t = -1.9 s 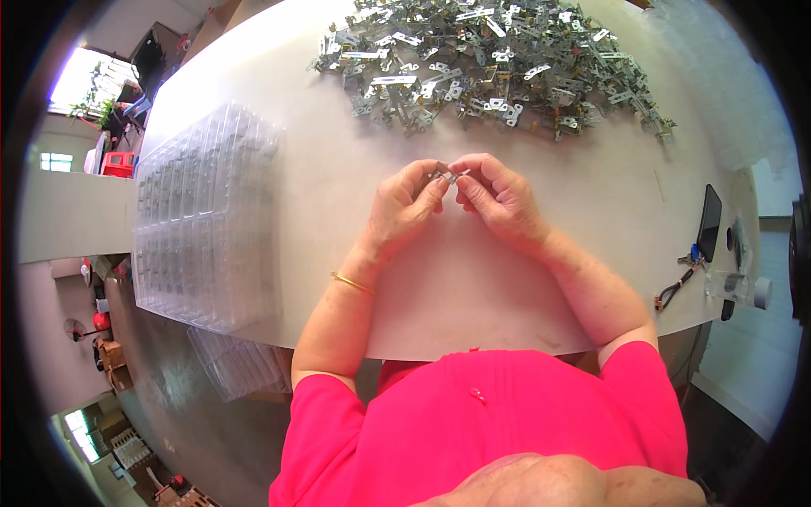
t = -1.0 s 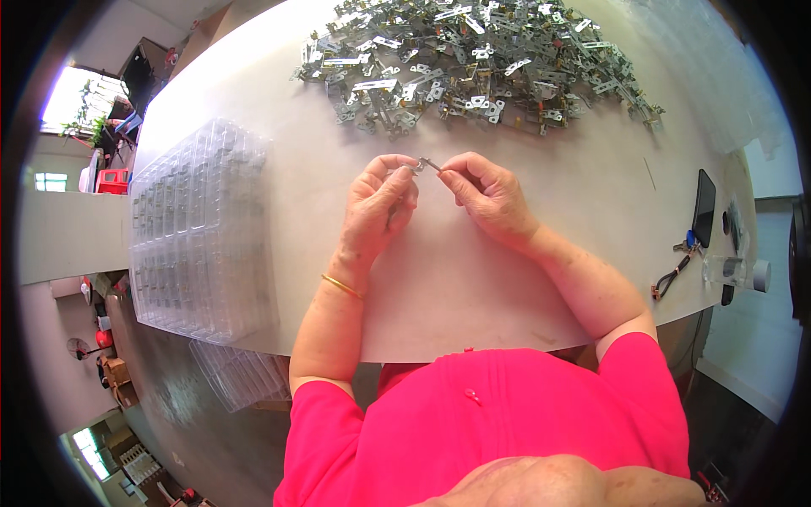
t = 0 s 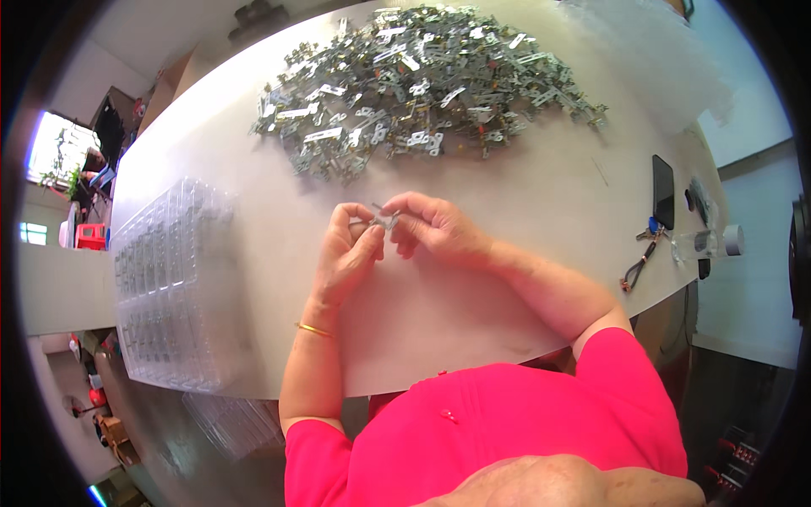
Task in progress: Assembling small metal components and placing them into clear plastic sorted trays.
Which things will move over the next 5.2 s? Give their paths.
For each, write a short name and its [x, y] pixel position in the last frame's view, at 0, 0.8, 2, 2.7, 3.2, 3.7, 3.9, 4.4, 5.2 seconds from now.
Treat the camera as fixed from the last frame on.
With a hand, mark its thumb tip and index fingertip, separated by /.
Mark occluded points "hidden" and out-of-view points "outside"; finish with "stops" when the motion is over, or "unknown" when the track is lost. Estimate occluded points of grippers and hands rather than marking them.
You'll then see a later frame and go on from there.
silver slotted metal bracket: [378, 223] [370, 231] [355, 219] [359, 207] [367, 209] [367, 209] [366, 209] [381, 220] [370, 212]
thin metal pin tool: [379, 209] [381, 228] [393, 209] [386, 207] [388, 205] [389, 206] [391, 208] [389, 216] [391, 204]
left hand: [378, 226]/[370, 216] [368, 224]/[361, 224] [343, 215]/[358, 205] [346, 208]/[368, 215] [356, 213]/[377, 221] [358, 213]/[375, 222] [358, 214]/[373, 223] [376, 227]/[382, 230] [357, 217]/[377, 227]
right hand: [399, 218]/[385, 214] [396, 237]/[394, 235] [400, 213]/[392, 216] [400, 215]/[391, 220] [402, 213]/[396, 217] [402, 216]/[400, 217] [402, 216]/[398, 207] [400, 220]/[396, 216] [400, 213]/[398, 212]

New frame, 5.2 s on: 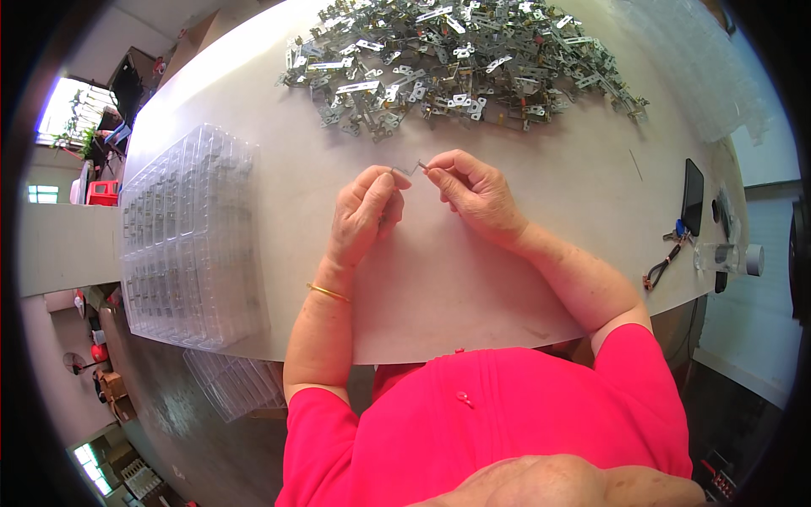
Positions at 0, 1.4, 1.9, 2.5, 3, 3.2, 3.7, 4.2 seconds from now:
silver slotted metal bracket: [400, 171] [426, 182] [408, 163] [411, 165] [426, 183] [442, 175] [436, 165] [262, 174]
thin metal pin tool: [423, 166] [436, 154] [420, 171] [419, 185] [442, 150] [452, 143] [454, 138] [453, 136]
left hand: [387, 175]/[406, 188] [417, 202]/[427, 172] [414, 192]/[401, 148] [414, 196]/[404, 154] [421, 203]/[430, 170] [432, 199]/[427, 172] [427, 183]/[417, 175] [259, 208]/[253, 199]
right hand: [432, 176]/[429, 175] [448, 158]/[438, 155] [433, 182]/[427, 171] [434, 190]/[430, 185] [452, 156]/[442, 154] [461, 153]/[452, 149] stops

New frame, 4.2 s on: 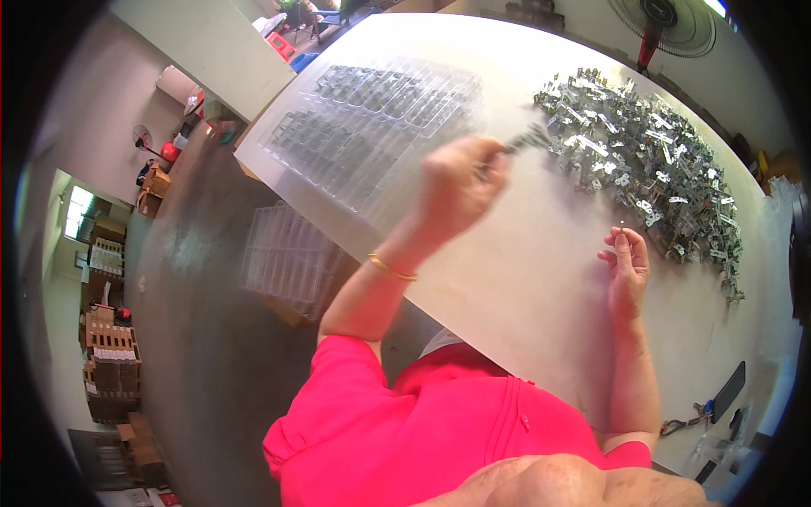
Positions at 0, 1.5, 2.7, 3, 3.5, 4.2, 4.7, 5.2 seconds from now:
thin metal pin tool: [622, 226] [593, 230] [587, 230] [588, 228] [600, 223] [589, 228] [591, 235] [609, 233]
silver slotted metal bracket: hidden hidden hidden [571, 151] [567, 219] [575, 219] [586, 241] [592, 254]
silver slotted metal bracket: hidden hidden [579, 182] [565, 189] stops
left hand: [497, 160]/[497, 151] [542, 160]/[539, 159] [584, 150]/[587, 145] [566, 150]/[561, 146] [581, 205]/[581, 216] [575, 217]/[577, 220] [583, 238]/[585, 235] [585, 249]/[587, 246]
right hand: [621, 239]/[618, 229] [596, 239]/[593, 234] [591, 241]/[590, 235] [592, 239]/[589, 233] [603, 237]/[595, 233] [592, 243]/[592, 236] [594, 248]/[592, 238] [607, 243]/[605, 239]

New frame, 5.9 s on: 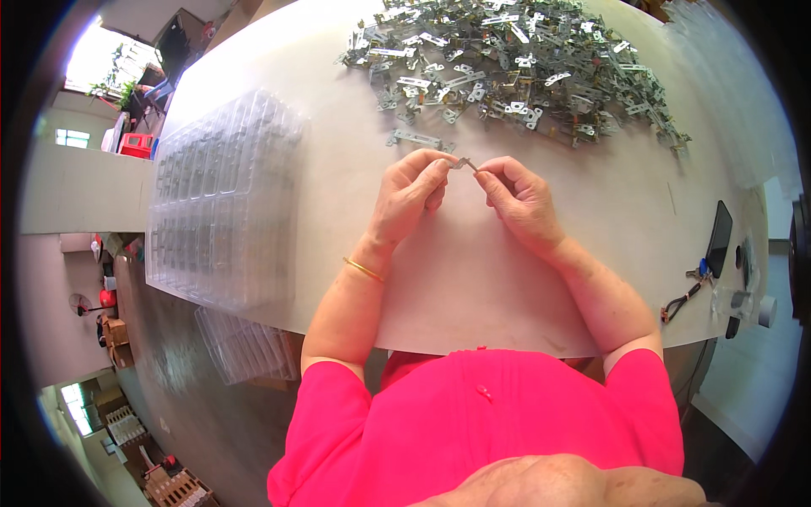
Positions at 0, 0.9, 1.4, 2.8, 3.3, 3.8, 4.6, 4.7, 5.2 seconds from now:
thin metal pin tool: [473, 166] [470, 174] [480, 170] [507, 143] [490, 155] [472, 167] [467, 171] [468, 176] [480, 166]
silver slotted metal bracket: [456, 166] [476, 193] [484, 208] [461, 165] [449, 160] [451, 172] [460, 176] [460, 177] [460, 185]
left hand: [443, 162]/[455, 164] [464, 189]/[466, 184] [473, 201]/[473, 194] [418, 158]/[450, 143] [429, 156]/[443, 144] [444, 162]/[452, 177] [458, 179]/[453, 186] [457, 181]/[452, 186] [453, 189]/[445, 193]
right hand: [481, 178]/[479, 179] [482, 178]/[472, 178] [480, 182]/[476, 184] [509, 154]/[505, 151] [494, 161]/[490, 161] [481, 180]/[480, 177] [478, 183]/[476, 173] [477, 184]/[475, 178] [482, 174]/[484, 168]

